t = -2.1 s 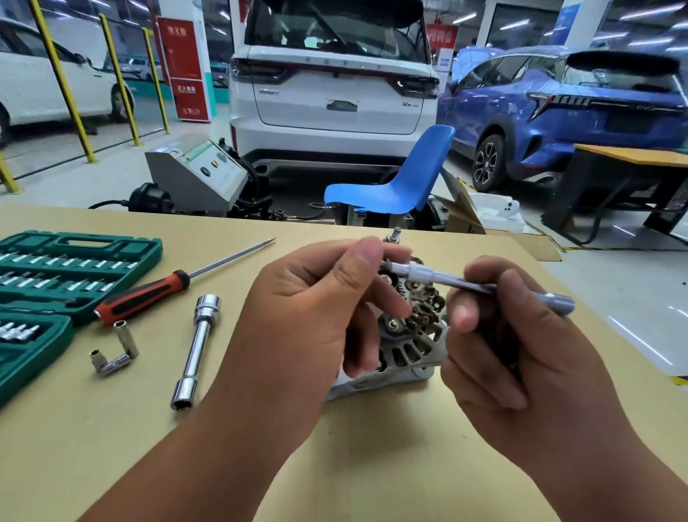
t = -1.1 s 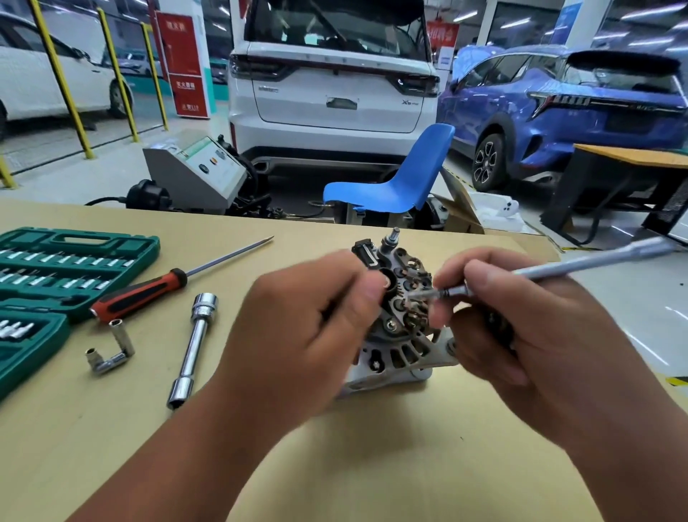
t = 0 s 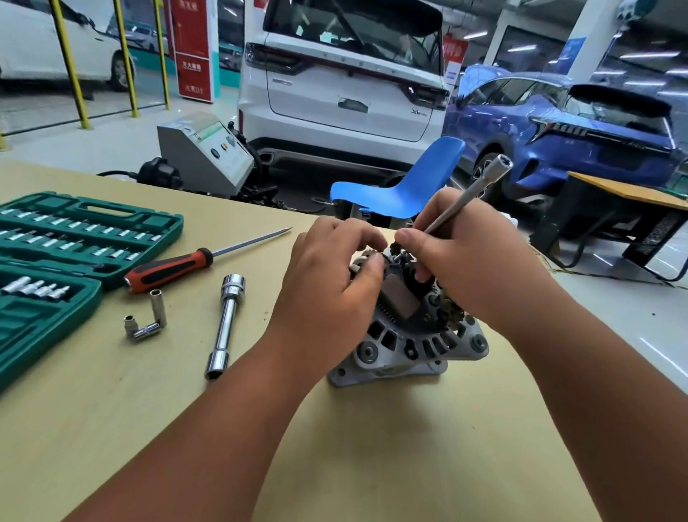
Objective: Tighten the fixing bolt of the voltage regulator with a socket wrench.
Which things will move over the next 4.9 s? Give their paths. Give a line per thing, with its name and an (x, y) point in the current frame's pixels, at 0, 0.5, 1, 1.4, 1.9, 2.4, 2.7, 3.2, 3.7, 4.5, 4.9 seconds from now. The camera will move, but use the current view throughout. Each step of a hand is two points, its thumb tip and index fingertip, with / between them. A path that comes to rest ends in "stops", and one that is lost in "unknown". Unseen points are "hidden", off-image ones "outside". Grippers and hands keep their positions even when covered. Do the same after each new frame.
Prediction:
slim chrome socket wrench extension: (454, 209) (449, 201) (454, 205) (449, 202) (458, 204) (455, 204) (463, 198) (462, 198) (472, 192) (431, 238) (450, 251)
small silver bolt: (400, 257) (400, 260) (401, 259) (401, 258) (402, 257) (401, 257) (400, 256) (405, 248) (398, 251) (382, 278) (384, 278)
left hand: (373, 257)/(385, 247) (377, 266)/(383, 256) (374, 266)/(388, 251) (378, 267)/(396, 251) (375, 276)/(396, 257) (378, 270)/(397, 258) (382, 268)/(402, 252) (380, 264)/(402, 242) (343, 258)/(376, 252) (362, 260)/(378, 254) (363, 261)/(377, 253)
right hand: (396, 229)/(416, 238) (414, 227)/(411, 240) (418, 242)/(406, 236) (413, 238)/(408, 234) (415, 240)/(416, 240) (415, 240)/(414, 241) (417, 231)/(417, 235) (418, 230)/(414, 229) (419, 228)/(419, 225) (386, 272)/(382, 262) (395, 280)/(387, 271)

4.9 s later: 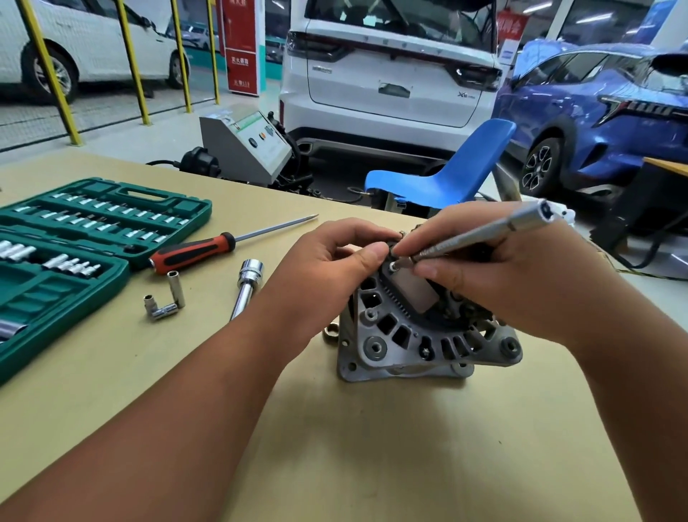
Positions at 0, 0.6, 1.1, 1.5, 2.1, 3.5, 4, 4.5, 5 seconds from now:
slim chrome socket wrench extension: (473, 237) (464, 206) (468, 204) (468, 204) (464, 211) (478, 210) (477, 218) (471, 224) (461, 222)
left hand: (377, 248)/(395, 240) (381, 278)/(402, 237) (363, 248)/(389, 243) (366, 249)/(392, 241) (378, 248)/(397, 239) (389, 262)/(409, 246) (428, 267)/(435, 247) (436, 261)/(478, 272) (429, 266)/(444, 257)
right hand: (408, 270)/(396, 258) (398, 252)/(399, 250) (399, 246)/(415, 245) (421, 242)/(399, 227) (408, 243)/(403, 236) (409, 247)/(455, 250) (494, 203)/(476, 185) (483, 207)/(467, 192) (478, 187)/(482, 187)

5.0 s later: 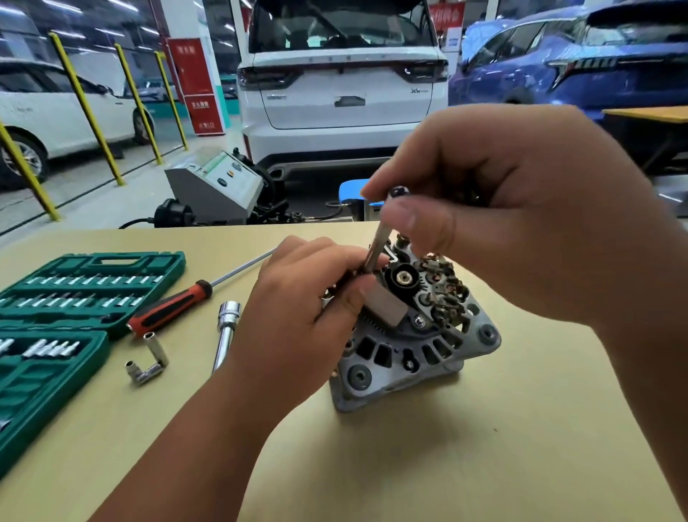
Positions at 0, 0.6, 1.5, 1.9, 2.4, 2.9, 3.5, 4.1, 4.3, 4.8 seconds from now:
left hand: (373, 278)/(386, 265) (378, 275)/(379, 259) (374, 273)/(382, 268) (375, 273)/(372, 266) (305, 278)/(340, 237) (340, 296)/(365, 254) (337, 281)/(364, 260) stops
right hand: (370, 207)/(374, 205) (369, 213)/(398, 201) (364, 219)/(353, 208) (351, 226)/(373, 211) (368, 217)/(389, 201) (361, 219)/(408, 203) (363, 216)/(396, 199) (369, 199)/(380, 193) (380, 195)/(365, 193) (381, 202)/(358, 195)

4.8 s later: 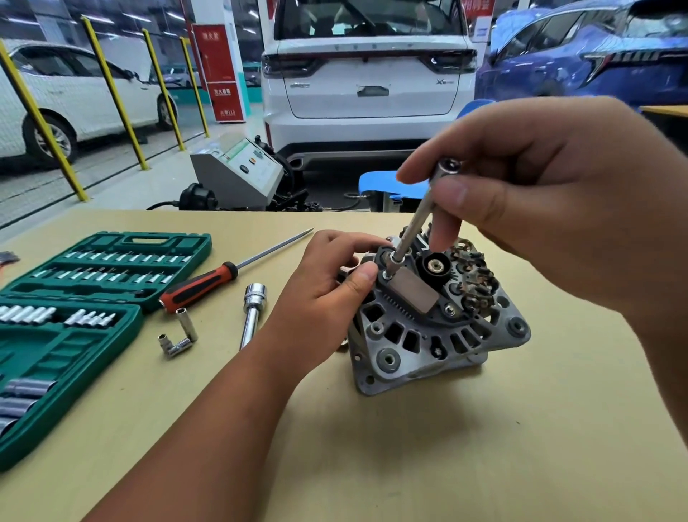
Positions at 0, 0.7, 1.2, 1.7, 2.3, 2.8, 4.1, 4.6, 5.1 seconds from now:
slim chrome socket wrench extension: (421, 215) (420, 216) (414, 209) (414, 209) (411, 215) (312, 187) (386, 217) (301, 218) (300, 215)
small silver bolt: hidden hidden hidden hidden hidden hidden (448, 152) (393, 206) (393, 203)
left hand: (369, 264)/(398, 242) (371, 260)/(389, 234) (401, 252)/(417, 240) (404, 250)/(412, 247) (404, 252)/(417, 251) (352, 217)/(379, 220) (382, 237)/(376, 273) (349, 204)/(366, 199) (341, 204)/(368, 195)
right hand: (429, 185)/(407, 177) (414, 188)/(449, 181) (418, 175)/(401, 167) (427, 151)/(403, 149) (553, 104)/(535, 139) (495, 188)/(502, 138) (457, 158)/(432, 146) (392, 214)/(401, 204) (400, 194)/(405, 208)

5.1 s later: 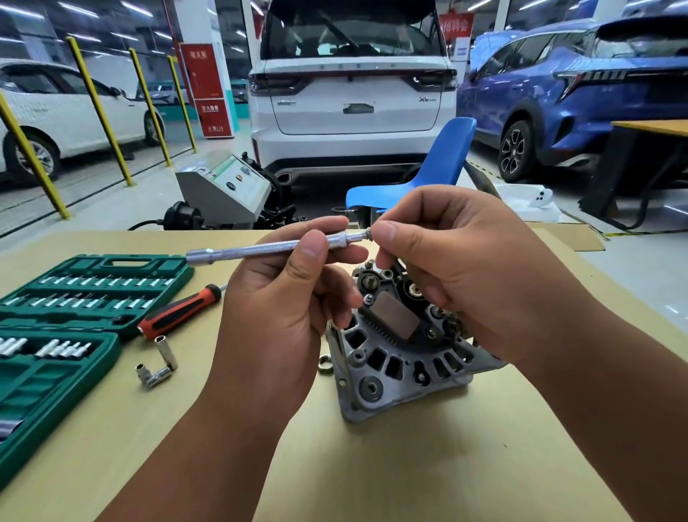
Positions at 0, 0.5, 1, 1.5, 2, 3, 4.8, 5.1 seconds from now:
slim chrome socket wrench extension: (275, 248) (283, 247) (295, 252) (285, 255) (294, 242) (340, 241) (541, 250) (515, 235)
small silver bolt: (369, 234) (379, 260) (379, 272) (379, 284) (379, 297) hidden hidden hidden
left hand: (317, 235)/(344, 225) (334, 238)/(361, 240) (366, 253)/(383, 259) (358, 248)/(358, 278) (377, 243)/(370, 282) (386, 271)/(360, 322) (539, 249)/(526, 247) (523, 239)/(501, 255)
right hand: (376, 225)/(381, 238) (377, 264)/(382, 265) (373, 289)/(382, 253) (358, 296)/(343, 245) (370, 301)/(341, 250) (373, 315)/(379, 308) (461, 292)/(479, 291) (556, 248)/(546, 171)

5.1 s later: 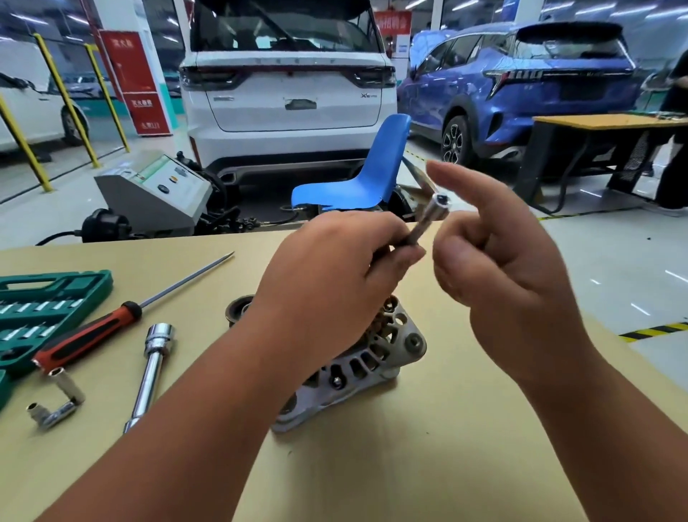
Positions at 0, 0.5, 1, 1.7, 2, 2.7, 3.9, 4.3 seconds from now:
slim chrome socket wrench extension: (414, 234) (414, 233) (417, 233) (415, 241) (405, 220) (406, 221) (410, 232) (416, 241)
left hand: (419, 237)/(404, 254) (406, 250)/(406, 253) (399, 250)/(411, 257) (406, 262)/(401, 273) (390, 244)/(397, 262) (391, 243)/(401, 266) (398, 248)/(398, 260) (408, 258)/(402, 259)
right hand: (443, 246)/(429, 172) (427, 201)/(412, 193) (456, 205)/(433, 178) (421, 214)/(413, 209) (452, 278)/(440, 245) (448, 226)/(417, 205) (431, 220)/(412, 204) (412, 229)/(423, 240)

